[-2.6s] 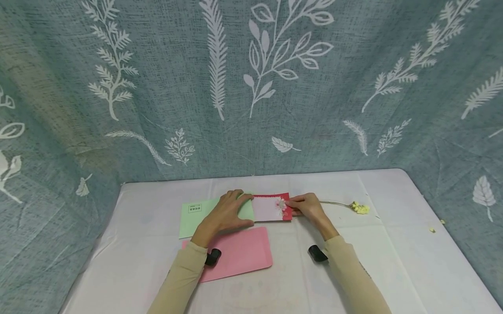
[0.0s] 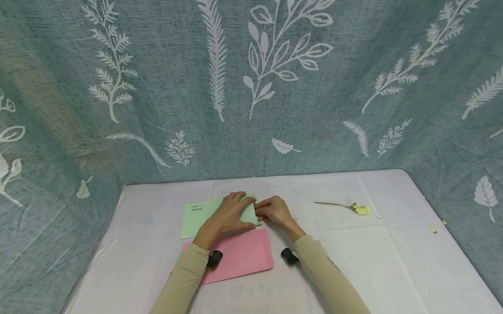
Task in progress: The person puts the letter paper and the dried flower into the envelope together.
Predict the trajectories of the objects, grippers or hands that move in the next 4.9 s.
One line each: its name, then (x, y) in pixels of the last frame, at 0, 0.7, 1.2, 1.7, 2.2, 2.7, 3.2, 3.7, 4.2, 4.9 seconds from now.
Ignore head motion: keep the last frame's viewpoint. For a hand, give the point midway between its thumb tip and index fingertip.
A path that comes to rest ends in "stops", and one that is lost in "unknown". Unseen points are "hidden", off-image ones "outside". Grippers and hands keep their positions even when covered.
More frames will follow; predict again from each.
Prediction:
yellow dried flower with stem: (351, 207) (351, 207) (351, 207) (351, 207) (351, 207) (351, 207) (347, 206) (344, 205) (338, 205) (317, 203)
right hand: (245, 207) (250, 206) (279, 192) (311, 187) (337, 190) (354, 194) (349, 204) (344, 208) (339, 206) (321, 203)

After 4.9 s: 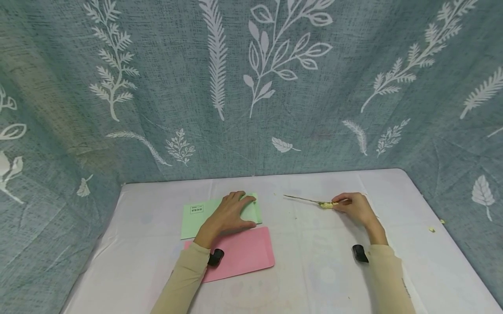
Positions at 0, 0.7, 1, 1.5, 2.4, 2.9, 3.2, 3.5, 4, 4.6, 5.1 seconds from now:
yellow dried flower with stem: (317, 202) (292, 207) (287, 206) (283, 205) (278, 204) (280, 204) (278, 205) (274, 204) (271, 206) (267, 206) (263, 208)
right hand: (321, 203) (297, 203) (292, 202) (289, 201) (284, 200) (285, 200) (283, 201) (276, 200) (271, 200) (264, 202) (258, 202)

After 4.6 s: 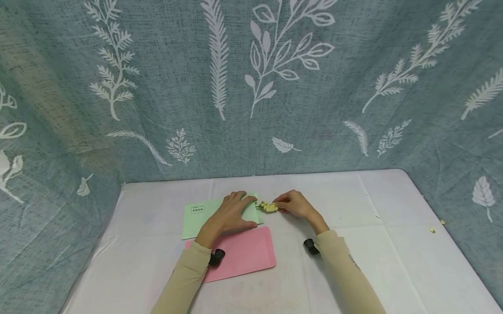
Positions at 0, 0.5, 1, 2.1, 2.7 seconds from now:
right hand: (264, 202) (259, 202) (254, 203) (250, 204) unknown

